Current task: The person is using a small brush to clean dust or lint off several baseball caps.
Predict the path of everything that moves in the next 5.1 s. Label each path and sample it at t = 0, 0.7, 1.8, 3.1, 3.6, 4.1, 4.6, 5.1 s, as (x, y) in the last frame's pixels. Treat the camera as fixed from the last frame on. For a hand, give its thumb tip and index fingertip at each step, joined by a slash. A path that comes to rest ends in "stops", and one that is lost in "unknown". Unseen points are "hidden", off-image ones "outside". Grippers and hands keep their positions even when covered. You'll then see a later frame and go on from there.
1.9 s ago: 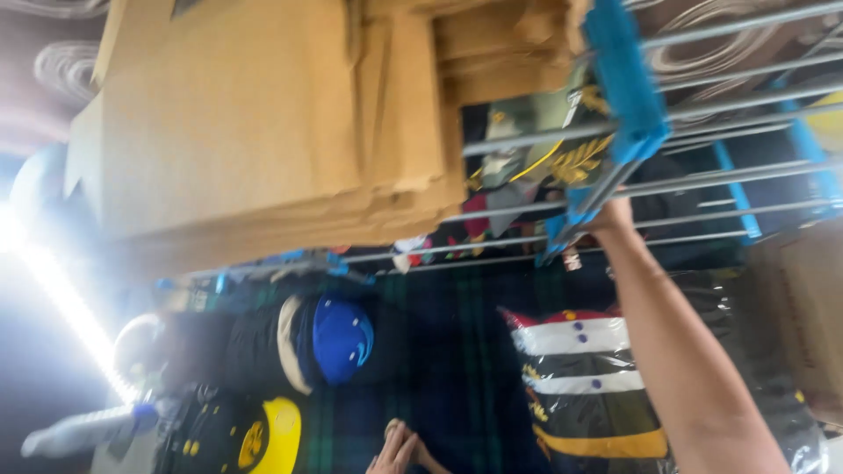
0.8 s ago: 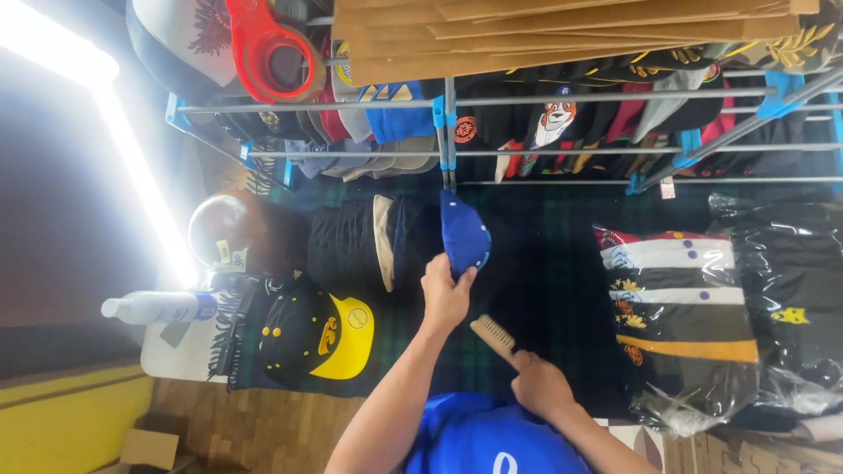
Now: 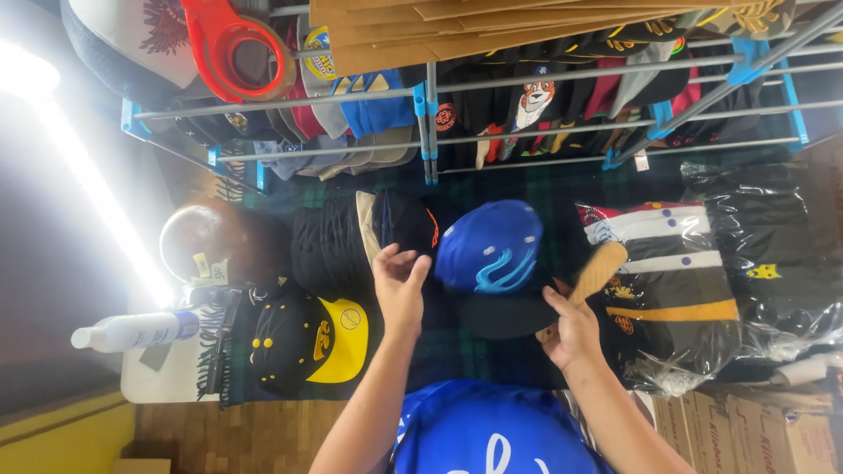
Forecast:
royal blue cap with light blue logo and black brim: (493, 263) (458, 238) (482, 227) (484, 241) (443, 231) (484, 234) (456, 262) (443, 264)
small wooden brush: (591, 279) (580, 268) (509, 305) (486, 265) (513, 348) (464, 230) (494, 248) (520, 229)
left hand: (430, 264)/(403, 250) (398, 262)/(440, 240) (399, 265)/(484, 255) (476, 304)/(511, 273) (382, 283)/(439, 241) (478, 317)/(492, 282) (437, 308)/(462, 282) (393, 298)/(426, 263)
right hand: (542, 289)/(552, 282) (564, 291)/(570, 287) (528, 317)/(539, 301) (506, 287)/(507, 274) (541, 353)/(529, 339) (490, 255)/(484, 233) (520, 272)/(516, 248) (547, 257)/(545, 238)

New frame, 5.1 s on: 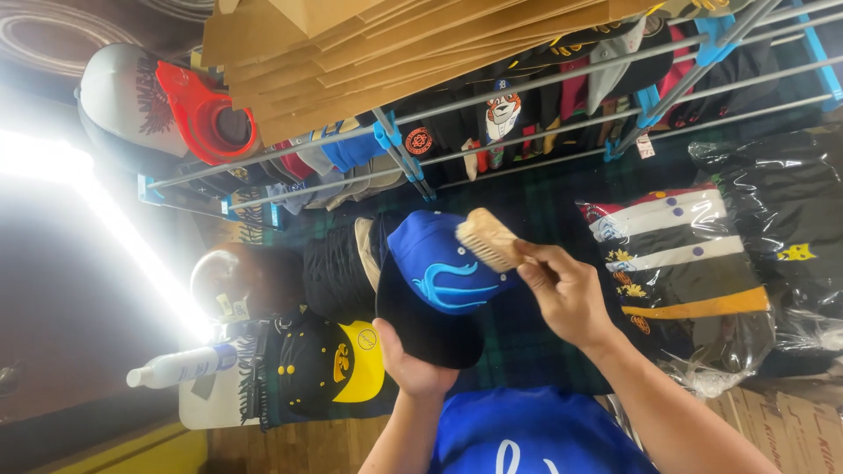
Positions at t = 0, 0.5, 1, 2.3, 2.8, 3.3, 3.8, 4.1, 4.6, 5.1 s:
royal blue cap with light blue logo and black brim: (441, 279) (456, 276) (447, 279) (417, 320) (407, 302) (407, 290) (395, 284) (381, 285) (481, 239) (473, 270)
small wooden brush: (495, 242) (465, 305) (523, 275) (488, 282) (489, 281) (466, 322) (458, 328) (528, 294) (535, 318) hidden
left hand: (379, 322)/(410, 285) (375, 310)/(430, 277) (355, 318)/(403, 277) (477, 316)/(477, 326) (474, 287)/(475, 306) (472, 277)/(483, 283) (468, 265)/(483, 266) (452, 265)/(468, 262) (433, 276)/(445, 275) (462, 304)/(454, 287)
right hand: (524, 268)/(521, 249) (502, 311)/(488, 308) (543, 305)/(551, 300) (510, 303)/(500, 294) (504, 318)/(501, 326) (493, 342)/(498, 351) (494, 352)/(492, 360) (546, 325)/(544, 304) (538, 356)/(530, 329) (536, 307)/(527, 310)

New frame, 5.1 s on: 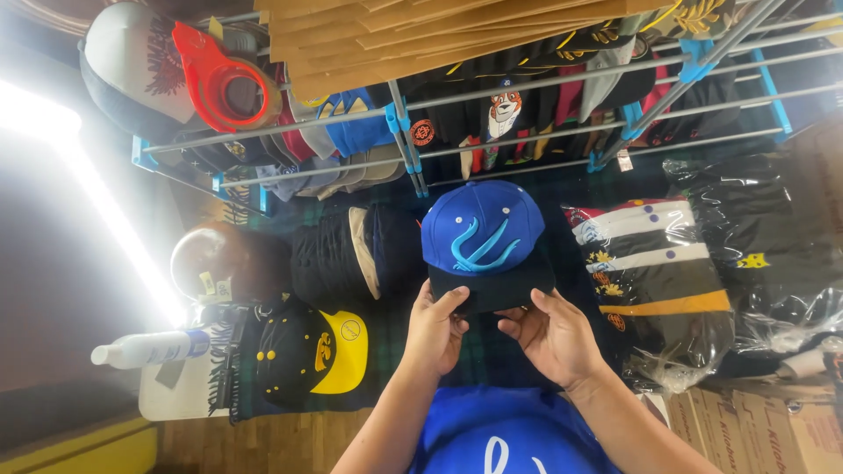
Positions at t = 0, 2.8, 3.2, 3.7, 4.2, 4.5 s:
royal blue cap with light blue logo and black brim: (483, 244) (624, 70) stops
black cap with orange PROF lettering: (400, 248) (400, 248) (400, 248) (417, 239) (483, 260) (498, 274)
small wooden brush: hidden (520, 317) (520, 317) (522, 308) (576, 291) (588, 273)
left hand: (464, 284)/(454, 270) (463, 336)/(464, 316) (453, 303)/(423, 281) (419, 266)/(393, 259) (459, 267)/(455, 269) (443, 250)/(431, 238)
right hand: (533, 291)/(524, 293) (722, 70)/(719, 63) (558, 313)/(559, 298) (536, 350)/(533, 324) (560, 292)/(553, 301) (539, 300)/(567, 296)

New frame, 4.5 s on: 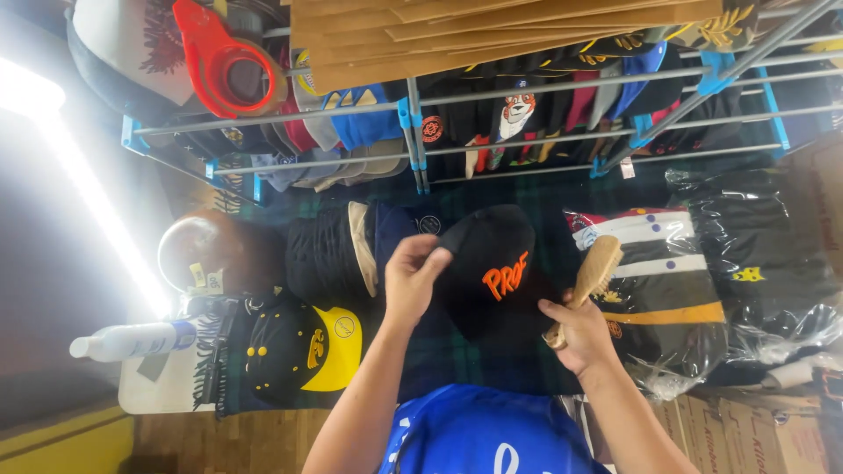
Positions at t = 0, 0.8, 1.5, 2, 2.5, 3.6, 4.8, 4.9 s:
black cap with orange PROF lettering: (498, 276) (451, 257) (466, 264) (487, 231) (478, 246) (476, 263) (460, 268) (477, 273)
small wooden brush: (590, 280) (569, 294) (565, 293) (481, 303) (525, 301) (553, 228) (543, 255) (546, 248)
left hand: (448, 251)/(435, 238) (410, 284)/(442, 261) (402, 274)/(453, 261) (411, 289)/(489, 298) (398, 282)/(465, 240) (493, 320)/(452, 245) (391, 277)/(428, 255) (422, 262)/(449, 254)
right hand: (540, 305)/(567, 302) (580, 314)/(585, 304) (586, 308)/(580, 284) (509, 327)/(503, 291) (550, 318)/(541, 296) (572, 244)/(565, 223) (556, 275)/(548, 252) (564, 275)/(550, 250)

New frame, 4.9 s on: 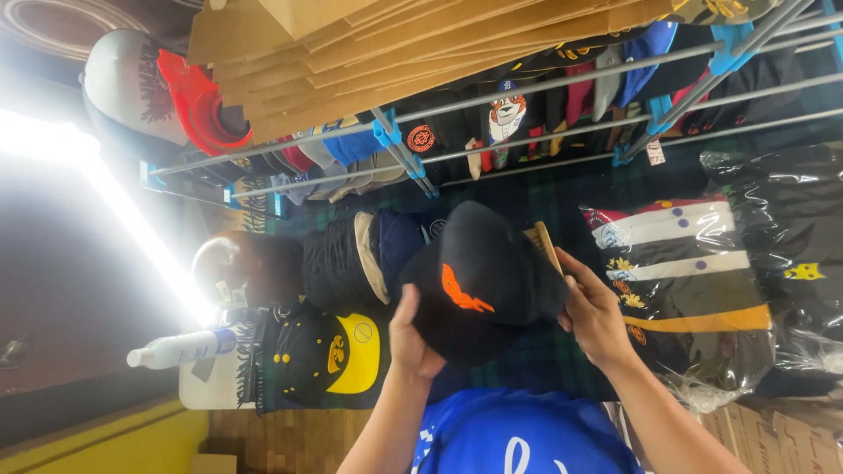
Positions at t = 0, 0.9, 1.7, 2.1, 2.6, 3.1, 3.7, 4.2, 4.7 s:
black cap with orange PROF lettering: (477, 280) (428, 289) (425, 293) (403, 261) (515, 254) (530, 260) (666, 235) (767, 56) (732, 54)
small wooden brush: (547, 253) (456, 388) (468, 335) (512, 300) (516, 315) (520, 328) stops
left hand: (406, 279)/(435, 268) (482, 282)/(518, 281) (480, 284)/(511, 293) (441, 278)/(452, 280) (461, 293)/(458, 286) (513, 313)/(503, 302) (530, 321)/(524, 306) (506, 333)/(493, 322) unknown
right hand: (564, 282)/(550, 255) (491, 390)/(462, 372) (503, 357)/(490, 342) (534, 329)/(525, 303) (542, 350)/(534, 330) (552, 333)/(533, 301) (682, 314)/(697, 288) (804, 87)/(814, 79) (723, 14)/(726, 1)

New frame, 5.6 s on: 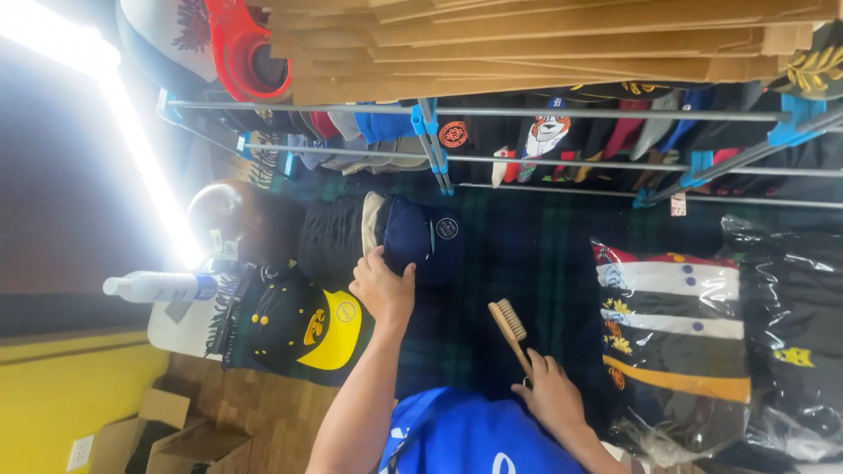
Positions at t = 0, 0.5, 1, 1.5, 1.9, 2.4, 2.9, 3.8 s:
navy cap with white Y logo: (419, 237) (434, 245) (488, 279) (450, 277) (449, 297) (443, 310) (446, 294) (474, 269)
small wooden brush: (512, 332) (542, 308) (581, 331) (573, 300) (486, 320) (531, 280) (454, 383) (539, 314)
left hand: (412, 261)/(383, 248) (431, 273)/(415, 281) (383, 273)/(393, 267) (401, 298)/(426, 276) (409, 289)/(447, 286) (390, 300)/(427, 289) (385, 279)/(430, 268) (393, 308)/(445, 269)
right hand: (516, 384)/(531, 349) (518, 335)/(516, 338) (528, 327)/(545, 321) (557, 328)/(543, 327) (499, 356)/(506, 327) (547, 312)/(543, 283) (484, 394)/(461, 370) (497, 331)/(518, 318)

